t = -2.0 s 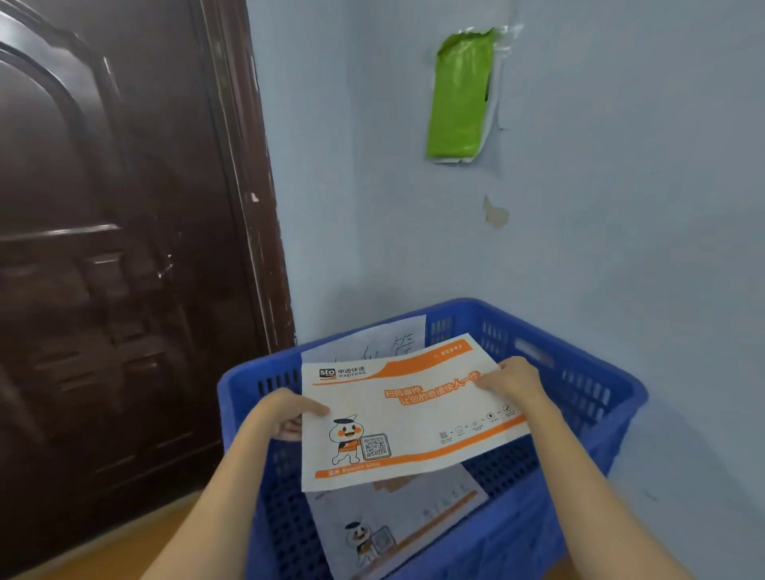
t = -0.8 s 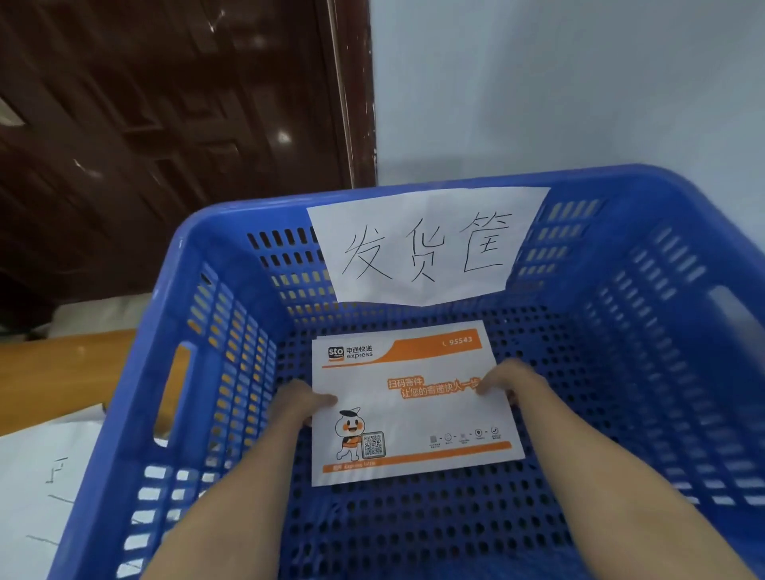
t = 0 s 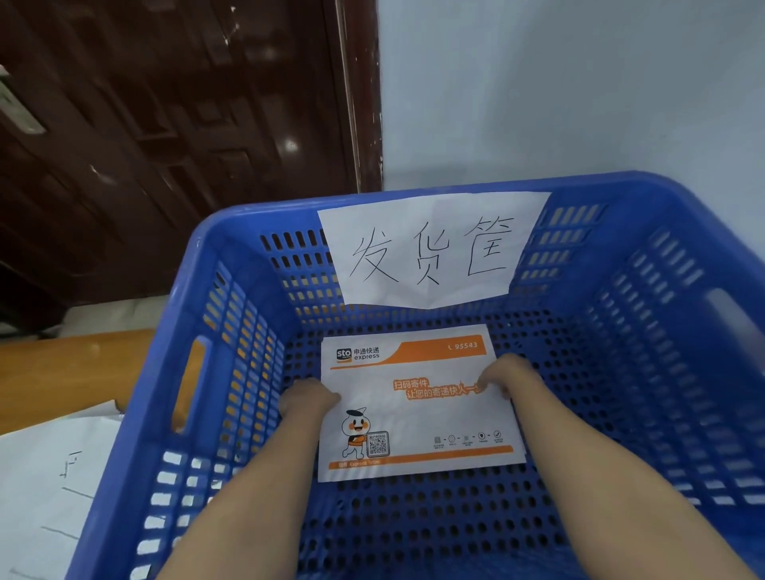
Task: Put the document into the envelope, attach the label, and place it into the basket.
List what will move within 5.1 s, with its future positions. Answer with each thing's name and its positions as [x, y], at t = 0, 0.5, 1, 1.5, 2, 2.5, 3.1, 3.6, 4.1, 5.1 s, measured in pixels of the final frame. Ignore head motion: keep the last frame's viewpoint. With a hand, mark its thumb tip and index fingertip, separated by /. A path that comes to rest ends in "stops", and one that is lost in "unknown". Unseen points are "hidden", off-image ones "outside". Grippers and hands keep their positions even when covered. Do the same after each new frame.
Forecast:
white and orange STO envelope: [416, 401] [394, 399] [394, 399] hidden hidden hidden hidden hidden hidden hidden
left hand: [339, 397]/[315, 398] [340, 372]/[323, 372] outside outside outside outside outside outside outside outside
right hand: [477, 395]/[497, 384] [423, 359]/[445, 349] [46, 316]/[130, 291] outside outside outside outside outside outside outside

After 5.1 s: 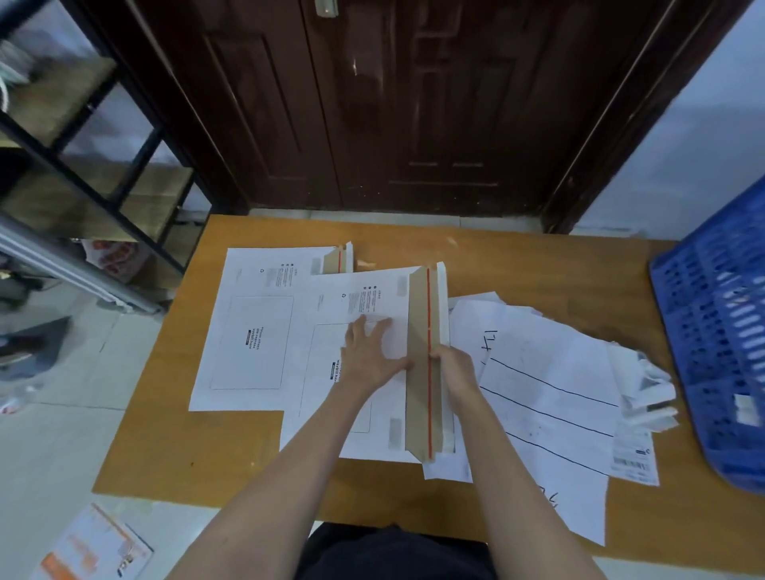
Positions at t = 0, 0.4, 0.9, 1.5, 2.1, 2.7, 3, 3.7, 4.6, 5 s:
white envelope with brown flap: [365, 362] [366, 357] [362, 357] [357, 347] [374, 342] [381, 342] [378, 341] [372, 342] [393, 344] [398, 344]
left hand: [411, 357]/[385, 316] [414, 346]/[407, 307] [415, 349]/[404, 311] [395, 345]/[394, 301] [382, 343]/[404, 298] [395, 336]/[410, 300] [394, 337]/[405, 295] [375, 329]/[393, 287] [407, 333]/[424, 306] [415, 333]/[426, 307]
right hand: [430, 355]/[423, 361] [434, 346]/[439, 352] [424, 355]/[417, 351] [437, 326]/[450, 294] [410, 324]/[378, 298] unknown

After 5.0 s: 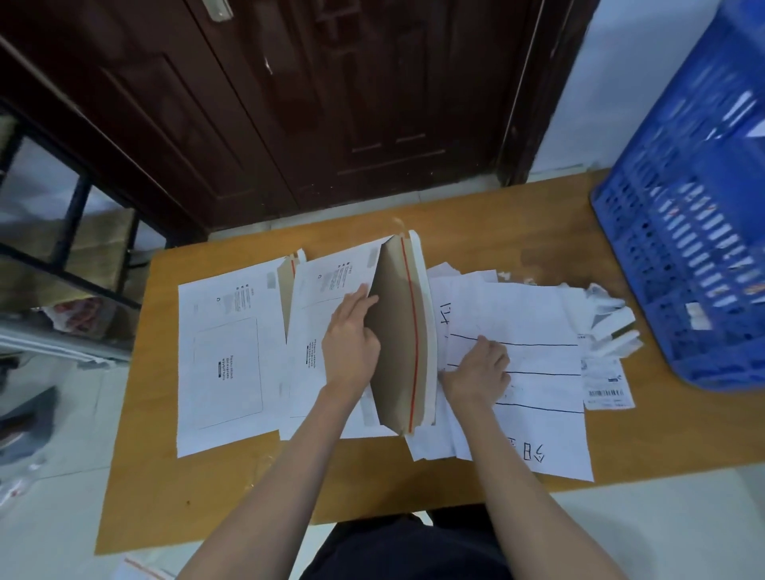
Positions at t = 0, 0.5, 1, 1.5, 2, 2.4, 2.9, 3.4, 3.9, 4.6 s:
white envelope with brown flap: [356, 337] [350, 337] [346, 338] [349, 338] [334, 344] [325, 343] [335, 337] [331, 336] [332, 335] [324, 336]
paper document with three black lines: [516, 373] [514, 372] [511, 371] [497, 357] [436, 345] [438, 304] [429, 311] [417, 314] [400, 308] [380, 317]
left hand: [369, 322]/[374, 294] [363, 319]/[366, 290] [363, 320]/[365, 290] [367, 322]/[370, 290] [364, 324]/[368, 287] [341, 322]/[351, 280] [359, 316]/[362, 277] [349, 318]/[354, 272] [345, 320]/[352, 272] [341, 314]/[344, 268]
right hand: [440, 367]/[486, 340] [462, 340]/[472, 343] [435, 360]/[463, 355] [462, 318]/[462, 331] [367, 316]/[370, 332] [394, 296]/[387, 276] [443, 288]/[507, 286] [468, 290]/[469, 290] [426, 284]/[428, 276] [406, 302]/[408, 294]

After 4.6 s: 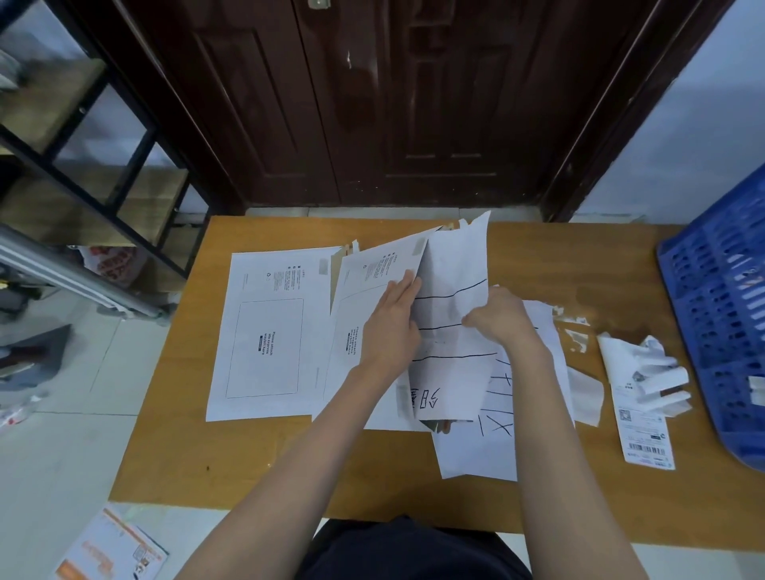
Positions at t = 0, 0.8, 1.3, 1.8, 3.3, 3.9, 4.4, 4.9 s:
white envelope with brown flap: [382, 332] [382, 324] [387, 328] [386, 334] [412, 336] [416, 344] [422, 365] [407, 369]
white envelope with brown flap: [276, 332] [276, 332] [276, 332] [276, 332] [305, 352] [283, 330] [272, 331] [272, 331]
paper document with three black lines: [448, 325] [422, 319] [418, 323] [415, 328] [471, 345] [478, 351] hidden hidden
left hand: [404, 314]/[416, 270] [394, 304]/[404, 262] [398, 310]/[409, 267] [397, 311]/[410, 269] [323, 405]/[298, 386] [296, 382]/[271, 359] [334, 275]/[304, 260] [326, 310]/[313, 332]
right hand: [471, 316]/[471, 309] [425, 326]/[416, 310] [414, 319]/[405, 316] [405, 331]/[406, 331] [458, 320]/[483, 291] [483, 308]/[487, 298] [465, 306]/[458, 303] [467, 302]/[460, 298]

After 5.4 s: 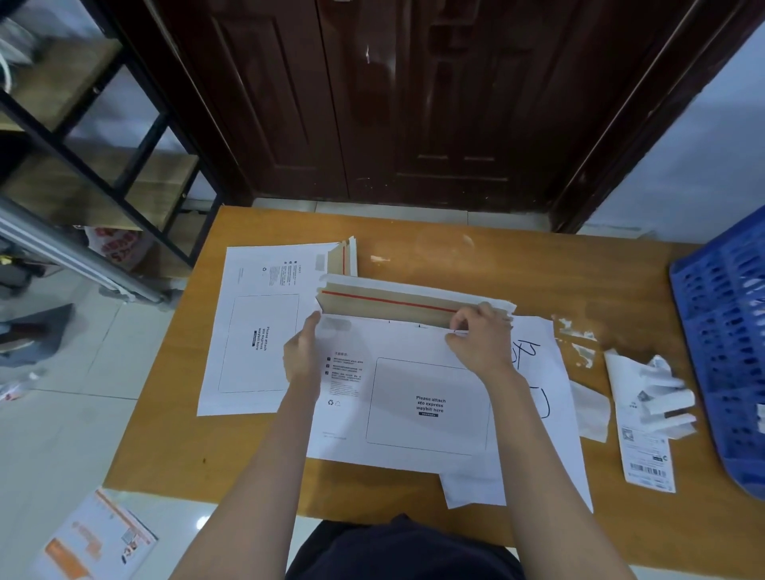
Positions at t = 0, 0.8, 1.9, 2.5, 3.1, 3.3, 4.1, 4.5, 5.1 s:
white envelope with brown flap: [412, 383] [415, 406] [428, 425] [423, 429] [417, 431] [416, 430] [428, 406] [430, 404] [434, 408]
left hand: [317, 315]/[324, 328] [459, 377]/[445, 335] [392, 387]/[383, 364] [391, 385]/[381, 380] [332, 348]/[317, 338] [335, 354]/[314, 353] [347, 357]/[348, 324] [355, 356]/[354, 326] [356, 356]/[360, 335]
right hand: [455, 335]/[452, 331] [467, 336]/[450, 336] [448, 379]/[450, 373] [449, 383]/[461, 378] [515, 357]/[514, 351] [510, 374]/[518, 385] [509, 364]/[524, 349] [459, 328]/[456, 294] [443, 335]/[429, 306]

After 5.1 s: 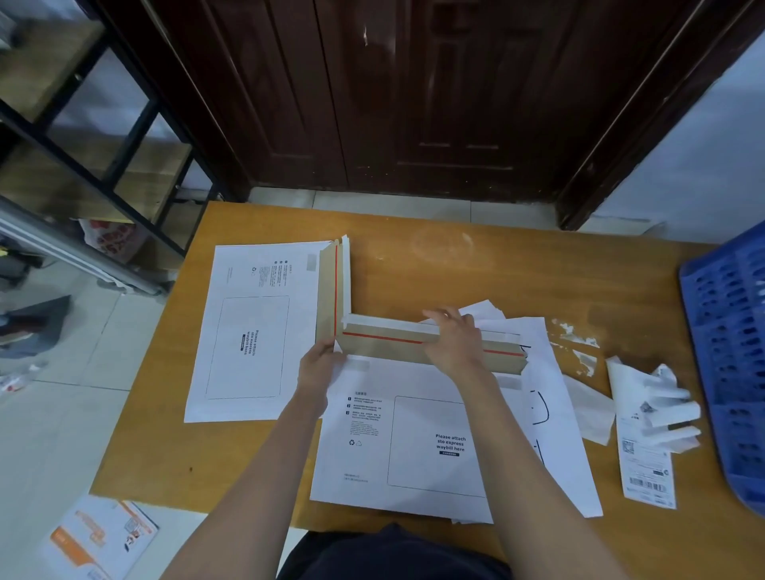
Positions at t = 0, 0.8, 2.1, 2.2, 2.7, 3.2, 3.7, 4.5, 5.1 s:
white envelope with brown flap: [427, 419] [438, 410] [443, 420] [445, 419] [448, 425] [447, 426] [419, 411] [418, 405] [418, 405]
left hand: [346, 363]/[351, 341] [367, 370]/[366, 361] [381, 370]/[381, 356] [381, 371]/[383, 355] [384, 343]/[383, 356] [386, 354]/[382, 355] [352, 346]/[320, 324] [472, 428]/[472, 383] [470, 428]/[472, 383]
right hand: [437, 342]/[424, 310] [433, 321]/[423, 324] [417, 344]/[400, 336] [415, 348]/[392, 335] [412, 367]/[390, 344] [437, 359]/[430, 344] [502, 380]/[523, 357] [502, 361]/[512, 370] [510, 361]/[525, 359]

